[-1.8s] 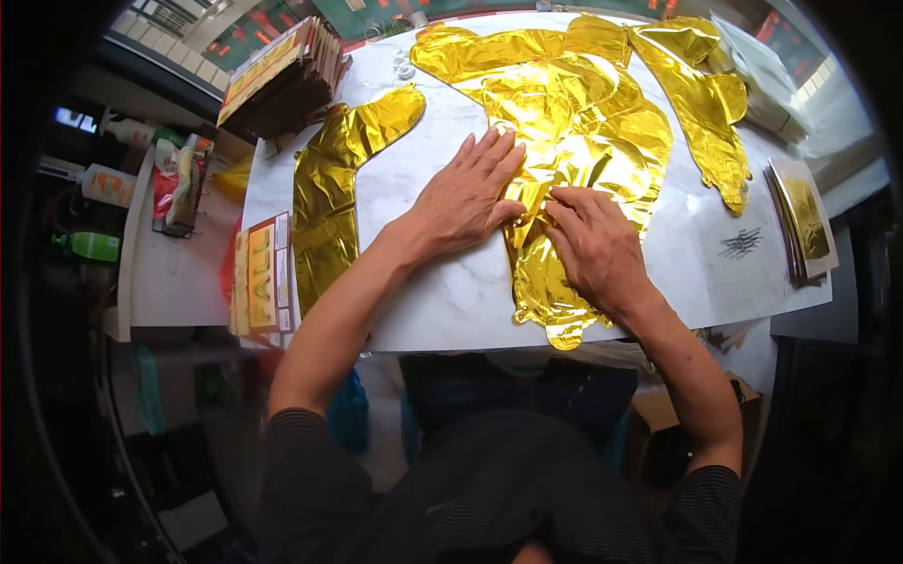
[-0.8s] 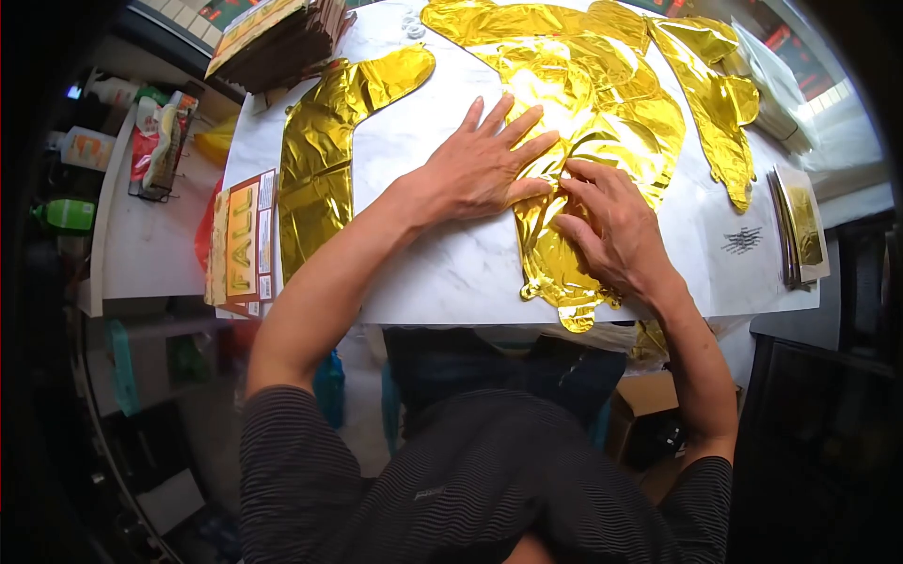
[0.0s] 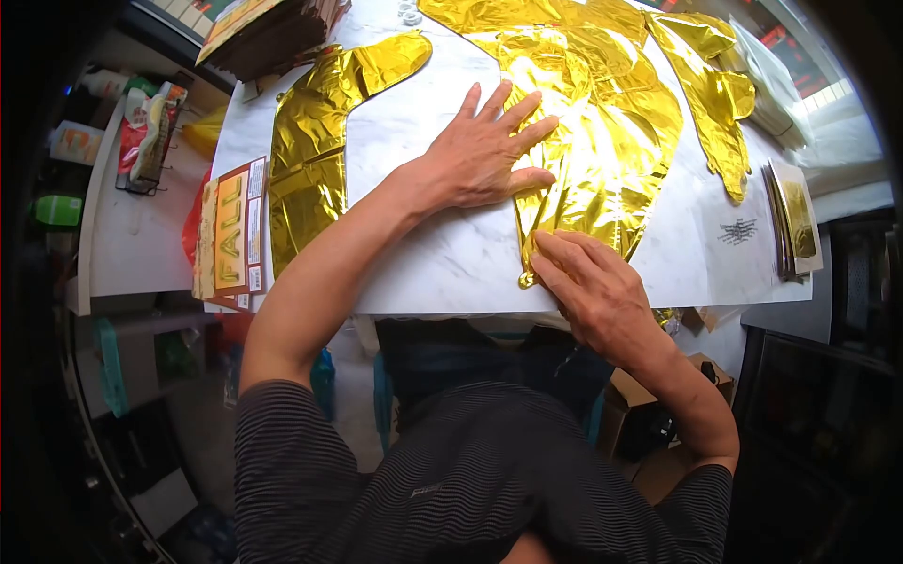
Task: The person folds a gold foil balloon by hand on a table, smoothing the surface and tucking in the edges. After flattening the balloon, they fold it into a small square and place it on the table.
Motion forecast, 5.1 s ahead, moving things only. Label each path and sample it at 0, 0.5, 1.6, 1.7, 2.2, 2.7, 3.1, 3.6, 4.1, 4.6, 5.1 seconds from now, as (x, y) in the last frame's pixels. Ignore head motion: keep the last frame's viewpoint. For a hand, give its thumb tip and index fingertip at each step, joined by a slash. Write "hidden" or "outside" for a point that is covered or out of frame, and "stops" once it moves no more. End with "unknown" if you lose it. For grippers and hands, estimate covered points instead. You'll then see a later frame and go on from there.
gold foil letter balloon: (581, 155) (581, 157) (578, 156) (579, 158) (583, 163) (595, 151) (610, 148) (593, 152) (595, 157) (598, 158) (601, 164)
right hand: (563, 291)/(542, 255) (563, 288)/(544, 256) (546, 260)/(524, 227) (548, 267)/(525, 234) (550, 281)/(523, 251) (548, 280)/(525, 252) (573, 250)/(554, 222) (674, 98)/(673, 111) (630, 43)/(643, 62) (621, 38)/(622, 43) (663, 120)/(679, 126)

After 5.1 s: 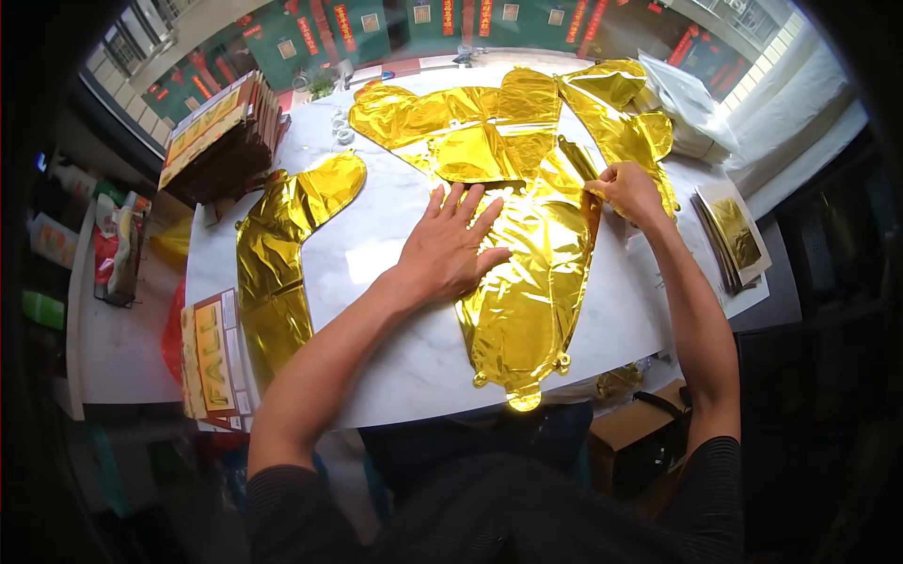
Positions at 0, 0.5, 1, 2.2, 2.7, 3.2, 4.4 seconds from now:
gold foil letter balloon: (533, 251) (534, 250) (508, 255) (501, 258) (498, 262) (492, 262) (499, 268)
left hand: (505, 252)/(496, 198) (505, 252)/(497, 198) (500, 249)/(491, 192) (493, 245)/(502, 205) (507, 257)/(505, 201) (483, 226)/(475, 198) (486, 288)/(490, 234)
right hand: (585, 190)/(602, 188) (579, 174)/(601, 183) (477, 148)/(495, 165) (517, 247)/(512, 212) (511, 243)/(504, 210) (506, 243)/(502, 209) (520, 220)/(509, 191)

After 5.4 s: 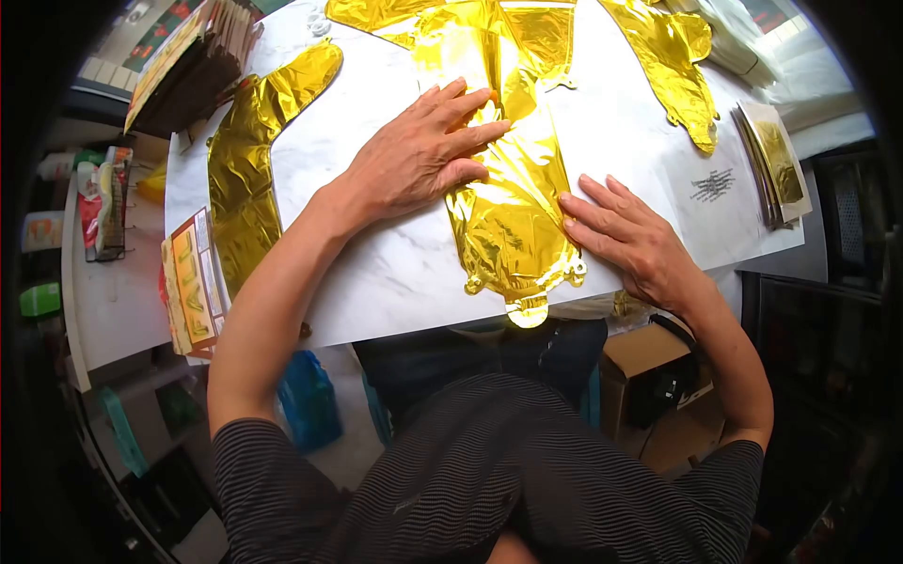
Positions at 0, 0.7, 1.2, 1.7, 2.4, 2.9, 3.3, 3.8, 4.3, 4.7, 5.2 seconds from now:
gold foil letter balloon: (502, 152) (494, 152) (492, 155) (490, 150) (497, 142) (499, 142) (496, 147) (495, 148) (495, 140) (485, 137) (494, 133)
left hand: (478, 164)/(504, 122) (481, 163)/(500, 127) (481, 167)/(503, 124) (487, 175)/(503, 122) (485, 177)/(490, 116) (484, 176)/(493, 116) (484, 176)/(491, 117) (486, 172)/(480, 91) (479, 159)/(473, 82) (423, 57)/(388, 39) (429, 34)/(425, 44)
right hand: (613, 248)/(570, 221) (515, 246)/(473, 218) (498, 275)/(454, 240) (533, 182)/(500, 132) (519, 130)/(510, 85) (512, 102)/(500, 69) (529, 127)/(503, 87) (502, 214)/(477, 149) (504, 252)/(475, 155) (504, 247)/(481, 159) (505, 244)/(485, 161)

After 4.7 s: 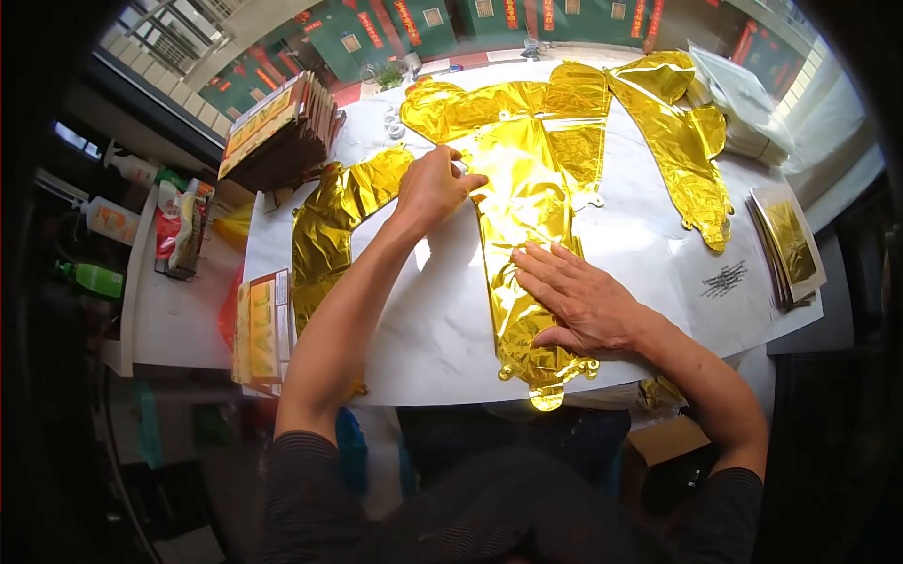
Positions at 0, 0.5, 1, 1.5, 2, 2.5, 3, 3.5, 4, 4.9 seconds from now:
gold foil letter balloon: (525, 251) (532, 248) (532, 248) (534, 251) (534, 251) (536, 250) (530, 259) (530, 259) (530, 258) (537, 269)
left hand: (480, 175)/(452, 155) (484, 157)/(481, 165) (512, 169)/(506, 164) (547, 180)/(515, 183) (523, 182)/(519, 156) (508, 242)/(525, 220) (500, 252)/(515, 236) (501, 254)/(516, 236) (502, 251)/(512, 235) (509, 276)/(521, 255)

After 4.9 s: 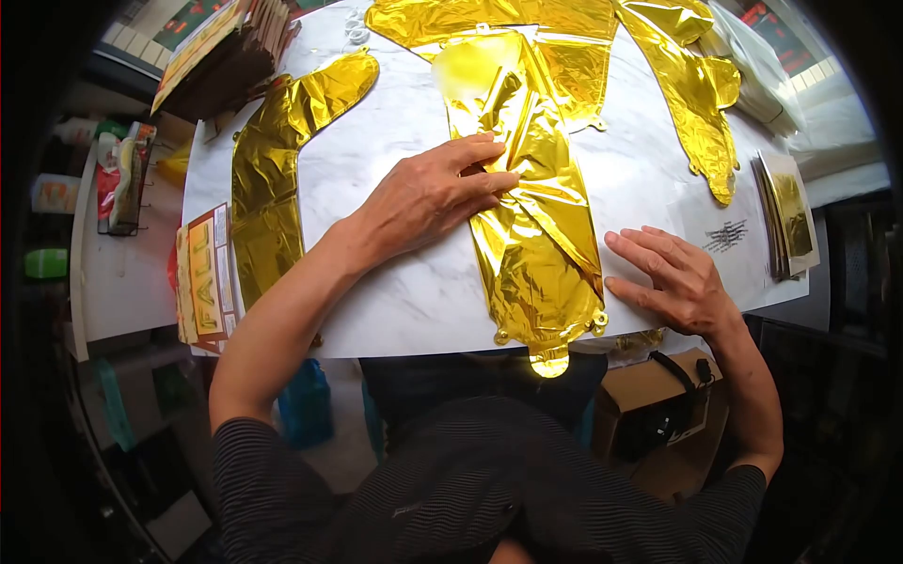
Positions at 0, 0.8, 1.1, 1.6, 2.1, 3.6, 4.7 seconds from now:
gold foil letter balloon: (528, 195) (533, 191) (531, 188) (522, 188) (511, 150) (510, 141) (500, 166)
left hand: (493, 201)/(509, 177) (493, 229)/(510, 187) (494, 228)/(512, 186) (490, 212)/(503, 173) (477, 203)/(504, 178) (467, 204)/(446, 132) (457, 244)/(422, 170)
right hand: (637, 286)/(623, 278) (624, 220)/(599, 212) (599, 234)/(593, 224) (570, 223)/(551, 211) (569, 188)/(558, 178) (569, 205)/(566, 184) (558, 210)/(580, 222)

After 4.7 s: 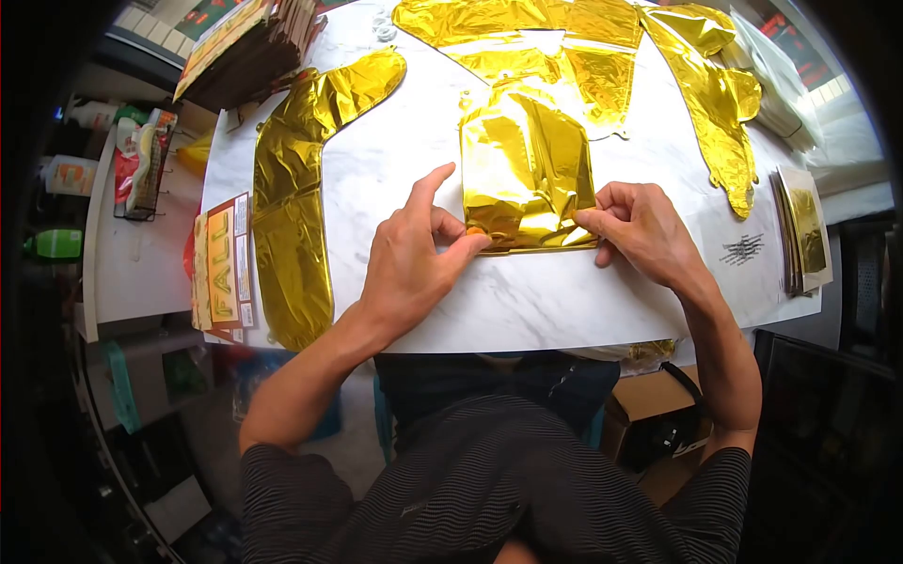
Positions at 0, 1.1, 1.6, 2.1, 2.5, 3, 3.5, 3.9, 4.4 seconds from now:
gold foil letter balloon: (526, 169) (524, 174) (521, 173) (519, 177) (517, 180) (517, 181) (513, 187) (518, 193) (521, 201)
left hand: (480, 245)/(448, 169) (472, 265)/(466, 181) (478, 265)/(471, 185) (474, 278)/(479, 192) (459, 254)/(486, 227) (495, 266)/(522, 208) (495, 270)/(519, 205) (501, 269)/(518, 206) (500, 275)/(525, 228)
right hand: (581, 216)/(602, 229) (582, 216)/(594, 229) (581, 216)/(597, 229) (581, 215)/(598, 231) (580, 216)/(593, 228) (576, 212)/(587, 226) (579, 219)/(586, 222) (590, 247)/(589, 209) (561, 307)/(569, 232)

